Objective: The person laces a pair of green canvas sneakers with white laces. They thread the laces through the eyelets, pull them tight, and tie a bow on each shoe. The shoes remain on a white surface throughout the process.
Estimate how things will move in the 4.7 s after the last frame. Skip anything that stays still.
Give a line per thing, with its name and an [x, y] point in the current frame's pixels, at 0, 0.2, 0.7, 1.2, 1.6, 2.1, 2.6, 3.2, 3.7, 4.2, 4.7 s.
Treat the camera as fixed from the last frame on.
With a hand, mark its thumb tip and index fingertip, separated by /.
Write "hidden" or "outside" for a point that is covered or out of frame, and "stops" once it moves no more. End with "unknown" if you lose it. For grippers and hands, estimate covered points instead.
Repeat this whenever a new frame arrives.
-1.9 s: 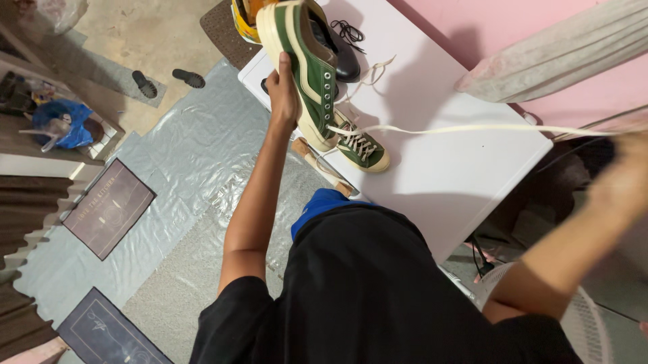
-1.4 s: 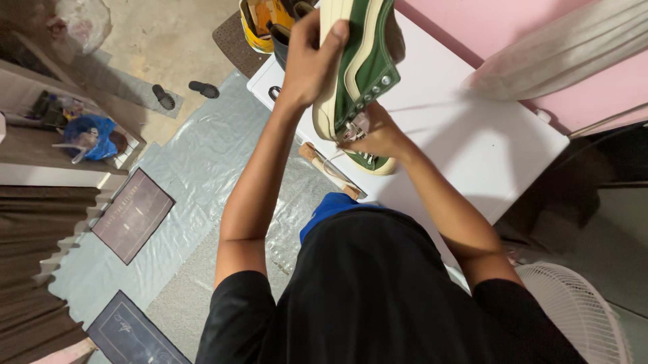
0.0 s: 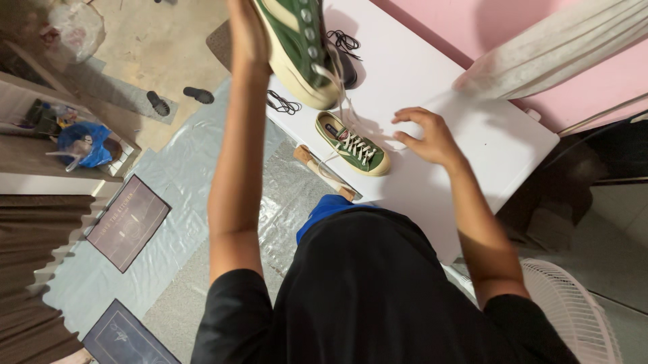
green canvas sneaker: [297, 45] [319, 63] [348, 110] [318, 68] [305, 58] [338, 56] [320, 55] [291, 52] [273, 48] [276, 51] [362, 89]
white shoelace: [346, 106] [354, 106] [361, 137] [380, 118] [389, 100] [382, 118] [371, 104] [391, 88] [390, 86] [381, 91] [402, 123]
left hand: outside [272, 20]/[308, 17] [344, 116]/[349, 108] [328, 75]/[295, 38] [312, 37]/[291, 14] [352, 51]/[329, 11] [335, 49]/[311, 16] [289, 22]/[269, 8] [248, 13]/[244, 15] [257, 16]/[240, 6] [359, 91]/[359, 83]
right hand: [396, 133]/[395, 121] [362, 131]/[366, 112] [365, 133]/[360, 138] [402, 127]/[399, 135] [437, 118]/[434, 125] [398, 139]/[400, 90] [390, 116]/[383, 131] [474, 119]/[470, 139] [484, 125]/[478, 141] [469, 132]/[466, 145] [414, 121]/[417, 108]

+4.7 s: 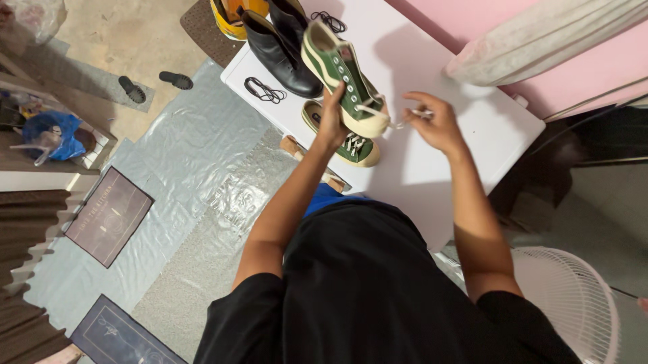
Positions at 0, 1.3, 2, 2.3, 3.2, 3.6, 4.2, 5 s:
green canvas sneaker: [346, 81] [378, 97] [379, 98] [368, 89] stops
white shoelace: [390, 116] [490, 138] [490, 124] [446, 89] [430, 112] [440, 107] [398, 104] [395, 100]
left hand: [344, 83]/[343, 72] [392, 98]/[375, 99] [382, 98]/[365, 93] [436, 126]/[443, 102] [374, 171]/[375, 172] [432, 145]/[438, 140] [409, 170]/[418, 167] [378, 124]/[372, 123]
right hand: [402, 114]/[405, 99] [640, 183]/[631, 181] [607, 156]/[589, 145] [473, 112]/[471, 103] [634, 115]/[611, 131] [588, 88]/[573, 97] [409, 97]/[407, 93] [392, 115]/[390, 116]

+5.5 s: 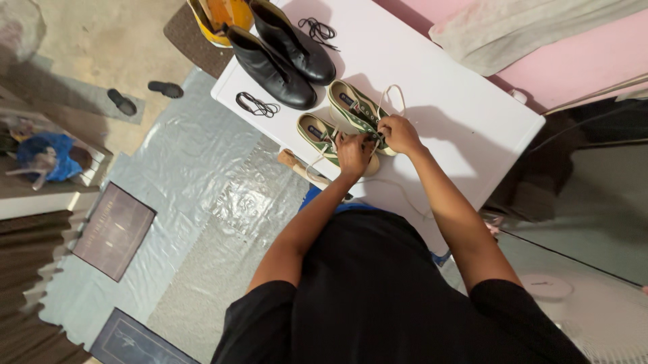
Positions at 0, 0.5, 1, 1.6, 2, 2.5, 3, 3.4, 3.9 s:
white shoelace: [387, 109] [386, 109] [383, 111] [376, 147] [365, 147] [364, 145] [422, 165] [463, 183] [393, 125]
left hand: [372, 142]/[368, 137] [372, 140]/[368, 135] [366, 132]/[364, 130] [369, 152]/[375, 147] [336, 175]/[334, 177] [331, 182]/[326, 179] [354, 116]/[369, 114] [371, 113]/[381, 113] [378, 109]/[383, 111]
right hand: [385, 129]/[381, 128] [383, 130]/[378, 129] [377, 143]/[375, 128] [373, 135]/[363, 137] [389, 163]/[385, 155] [371, 188]/[377, 185] [531, 229]/[522, 216] [596, 282]/[602, 268] [405, 120]/[402, 113]

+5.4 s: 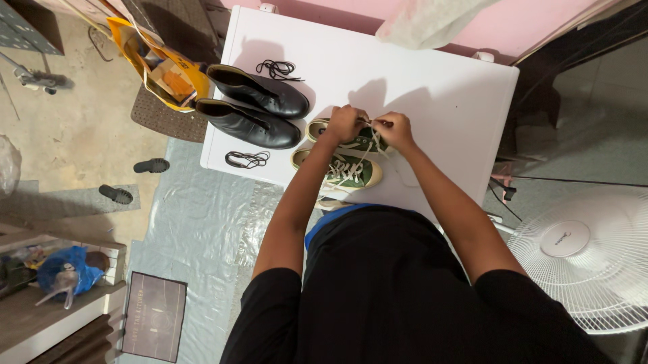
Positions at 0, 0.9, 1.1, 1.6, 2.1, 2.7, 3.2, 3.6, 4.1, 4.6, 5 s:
green canvas sneaker: [352, 135] [363, 134] [364, 133] [370, 129] [361, 123] [360, 122] [353, 132] stops
white shoelace: [375, 135] [438, 101] [448, 95] [382, 120] [380, 118] [367, 116] [372, 119] [392, 114] [370, 137] [360, 136] [346, 139]
left hand: [363, 125]/[367, 122] [367, 126]/[372, 122] [368, 125]/[373, 121] [367, 122]/[357, 121] [373, 127]/[370, 125] [359, 124]/[359, 120] [361, 145]/[355, 134] [358, 141]/[357, 139] [358, 150]/[360, 138] [363, 157]/[357, 144] [373, 130]/[362, 122]
right hand: [372, 124]/[374, 121] [595, 10]/[599, 13] outside/[589, 21] [383, 104]/[380, 103] [383, 114]/[375, 114] [370, 124]/[368, 118] [374, 82]/[378, 92] [497, 28]/[477, 60] [380, 109]/[377, 108] [349, 98]/[353, 98] [365, 124]/[344, 131]

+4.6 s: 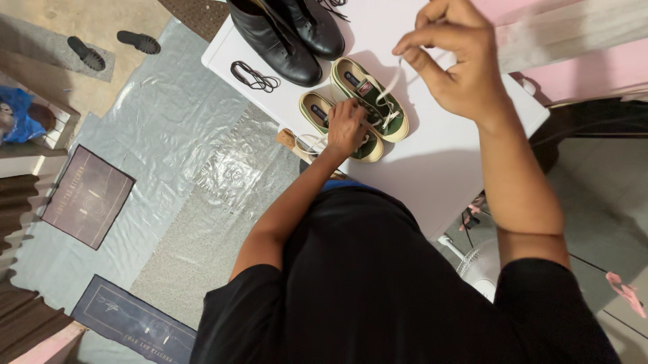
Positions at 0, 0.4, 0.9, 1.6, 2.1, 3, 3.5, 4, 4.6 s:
white shoelace: [389, 96] [371, 94] [374, 89] [394, 115] [413, 101] [399, 110] [390, 114] [387, 114] [394, 116]
left hand: [366, 127]/[366, 111] [389, 104]/[381, 91] [385, 106]/[392, 93] [388, 112]/[384, 105] [386, 113]/[385, 101] [369, 113]/[375, 107] [367, 111]/[375, 106] [369, 109]/[375, 100] [382, 120]/[377, 121]
right hand: [399, 48]/[402, 50] [397, 87]/[373, 85] [398, 108]/[396, 105] [397, 114]/[397, 107] [466, 65]/[453, 67] [429, 95]/[423, 93] [392, 108]/[391, 105] [390, 111]/[387, 106] [392, 120]/[386, 113]

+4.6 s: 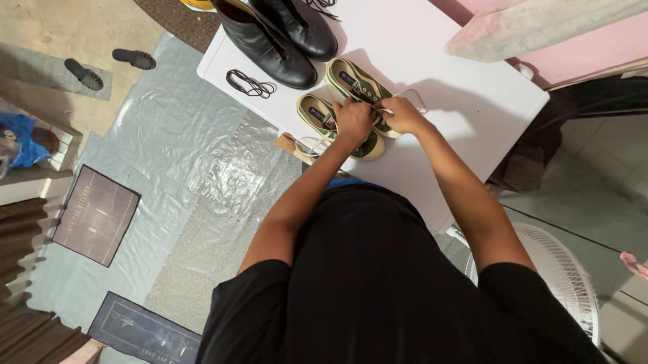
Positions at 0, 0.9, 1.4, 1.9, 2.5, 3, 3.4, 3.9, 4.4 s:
green canvas sneaker: [364, 95] [367, 91] [367, 91] [379, 90] [383, 91] [399, 74] [383, 92] stops
white shoelace: [385, 111] [340, 118] [375, 108] [459, 103] [453, 115] [435, 60] [421, 85] [418, 91] [415, 89]
left hand: [372, 117]/[368, 117] [207, 148]/[212, 155] [307, 123]/[310, 127] [368, 80]/[378, 75] [388, 81]/[391, 81] [413, 44]/[413, 43] [401, 59]/[399, 63] [401, 61]/[394, 61] [405, 64]/[398, 60]
right hand: [383, 115]/[376, 109] [364, 127]/[366, 124] [436, 80]/[429, 92] [624, 77]/[585, 98] [546, 81]/[538, 85] [449, 57]/[450, 53] [426, 68]/[431, 65] [424, 69]/[428, 72] [423, 73]/[428, 75]

